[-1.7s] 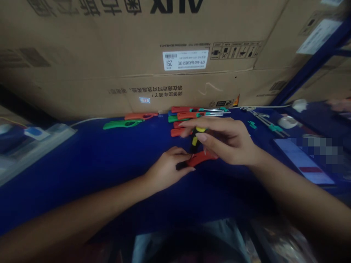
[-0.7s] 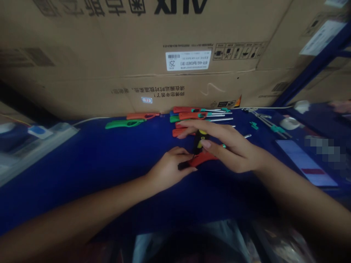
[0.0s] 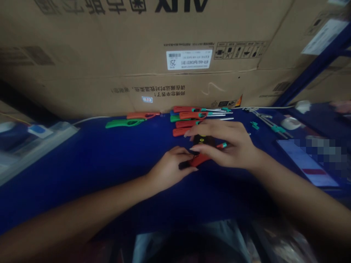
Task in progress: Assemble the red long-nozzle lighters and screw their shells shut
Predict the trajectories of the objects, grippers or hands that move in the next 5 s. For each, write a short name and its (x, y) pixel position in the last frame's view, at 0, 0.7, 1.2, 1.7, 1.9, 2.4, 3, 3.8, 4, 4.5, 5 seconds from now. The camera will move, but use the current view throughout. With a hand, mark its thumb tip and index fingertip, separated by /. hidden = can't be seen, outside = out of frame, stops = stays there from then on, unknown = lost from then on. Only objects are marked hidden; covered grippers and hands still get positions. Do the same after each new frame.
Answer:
red long-nozzle lighter: (203, 157) (200, 160) (200, 161) (204, 162) (204, 160) (202, 131) (195, 130) stops
black and yellow screwdriver: (201, 141) (198, 146) (203, 144) (249, 97) (257, 105) (247, 126) (240, 123) (241, 126) (241, 126) stops
red lighter shell half: (143, 115) (143, 115) (143, 115) (143, 115) (143, 115) (143, 115) (143, 115) (143, 115) (151, 111) (152, 112) (157, 89)
red lighter shell half: (143, 117) (143, 117) (143, 117) (143, 117) (143, 117) (143, 117) (143, 117) (143, 117) (151, 112) (152, 114) (157, 93)
left hand: (197, 169)/(197, 161) (197, 168)/(197, 163) (197, 168)/(196, 162) (186, 174)/(186, 166) (185, 169)/(183, 165) (180, 133)/(179, 135) (177, 127)/(178, 122) (172, 120)/(172, 114) (154, 113)/(155, 113) (151, 117)/(152, 119) (159, 108)/(160, 109)
right hand: (195, 150)/(185, 137) (194, 153)/(183, 143) (191, 155)/(187, 140) (232, 106)/(235, 97) (246, 108)/(247, 106) (248, 133)/(242, 125) (233, 130)/(235, 126) (217, 126)/(212, 115) (214, 128)/(207, 118) (209, 131)/(202, 121) (206, 133)/(198, 117)

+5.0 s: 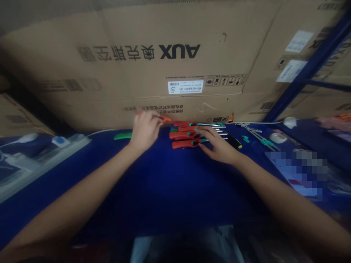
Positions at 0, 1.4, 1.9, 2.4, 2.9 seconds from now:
red lighter shell half: (159, 117) (173, 162) (177, 154) (178, 159) (175, 160)
red lighter shell half: (159, 119) (173, 167) (177, 161) (178, 164) (177, 178)
left hand: (161, 124)/(162, 124) (171, 174)/(175, 161) (170, 170)/(174, 163) (167, 167)/(172, 162) (170, 166)/(174, 160)
right hand: (200, 145)/(193, 132) (190, 171)/(189, 170) (196, 150)/(194, 150) (193, 158)/(193, 160) (192, 171)/(197, 170)

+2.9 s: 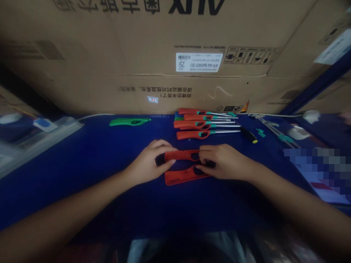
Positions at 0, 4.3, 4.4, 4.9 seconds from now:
red lighter shell half: (184, 175) (187, 170) (187, 170) (181, 168)
metal nozzle tube with wires: hidden (260, 126) (260, 125) (256, 107)
left hand: (174, 159)/(179, 153) (176, 176)/(181, 171) (176, 175)/(181, 170) (170, 173)/(175, 170)
right hand: (199, 166)/(205, 165) (260, 124)/(265, 121) (261, 124)/(266, 121) (250, 110)/(252, 111)

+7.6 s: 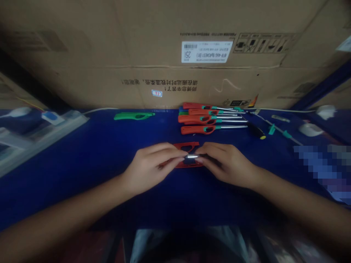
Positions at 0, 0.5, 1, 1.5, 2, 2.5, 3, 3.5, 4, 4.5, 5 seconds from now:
metal nozzle tube with wires: (194, 156) (197, 156) (196, 158) (193, 161) (195, 163) (200, 164) (210, 153) (211, 151) (210, 155) (209, 159) (208, 161)
left hand: (180, 160)/(186, 155) (182, 161)/(187, 156) (184, 163)/(187, 159) (188, 164)/(187, 165) (187, 169)/(191, 173) (190, 175)/(196, 171) (179, 158)/(188, 151) (180, 152)/(185, 151) (181, 156)/(182, 158) (177, 164)/(182, 160) (176, 157)/(183, 158)
right hand: (199, 161)/(194, 157) (199, 161)/(196, 156) (199, 161)/(195, 157) (199, 162)/(194, 159) (201, 163)/(199, 165) (195, 169)/(204, 168) (206, 156)/(217, 159) (206, 154)/(218, 156) (205, 158)/(216, 161) (204, 164)/(217, 166) (201, 166)/(213, 167)

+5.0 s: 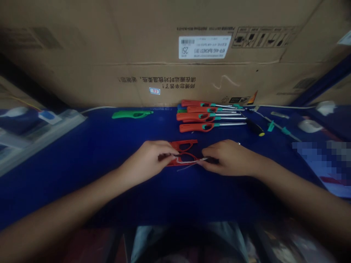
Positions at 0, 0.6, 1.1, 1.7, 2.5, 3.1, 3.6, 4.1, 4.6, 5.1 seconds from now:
metal nozzle tube with wires: (206, 159) (202, 158) (203, 160) (202, 160) (206, 162) (208, 162) (209, 161) (209, 161) (215, 161) (217, 160)
left hand: (175, 155)/(181, 156) (174, 158)/(180, 159) (174, 158)/(180, 159) (175, 158)/(181, 159) (179, 162)/(185, 162) (180, 162)/(183, 164) (179, 161)/(184, 158) (181, 162)/(184, 165) (180, 162)/(185, 163) (183, 168)/(190, 168)
right hand: (200, 163)/(212, 164) (202, 159)/(207, 159) (205, 160)/(209, 163) (205, 159)/(209, 164) (206, 160)/(209, 165) (208, 160)/(213, 164) (207, 161)/(210, 163) (206, 161)/(211, 163) (196, 172)/(192, 168) (198, 162)/(197, 163)

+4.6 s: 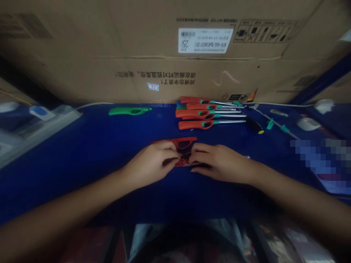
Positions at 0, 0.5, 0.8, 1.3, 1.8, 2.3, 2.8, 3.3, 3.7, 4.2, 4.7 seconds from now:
left hand: (179, 159)/(184, 161) (182, 166)/(189, 166) (182, 167)/(188, 167) (182, 167)/(186, 167) (182, 167)/(187, 168) (183, 168)/(189, 167) (182, 167)/(187, 167) (181, 166)/(187, 165) (182, 165)/(188, 165) (178, 165)/(183, 163) (176, 164)/(183, 162)
right hand: (195, 170)/(191, 166) (197, 159)/(196, 161) (198, 164)/(196, 166) (199, 161)/(197, 164) (201, 163)/(198, 167) (202, 163)/(199, 165) (201, 163)/(199, 167) (200, 161)/(196, 165) (197, 160)/(190, 162) (197, 158)/(189, 160) (195, 155)/(191, 162)

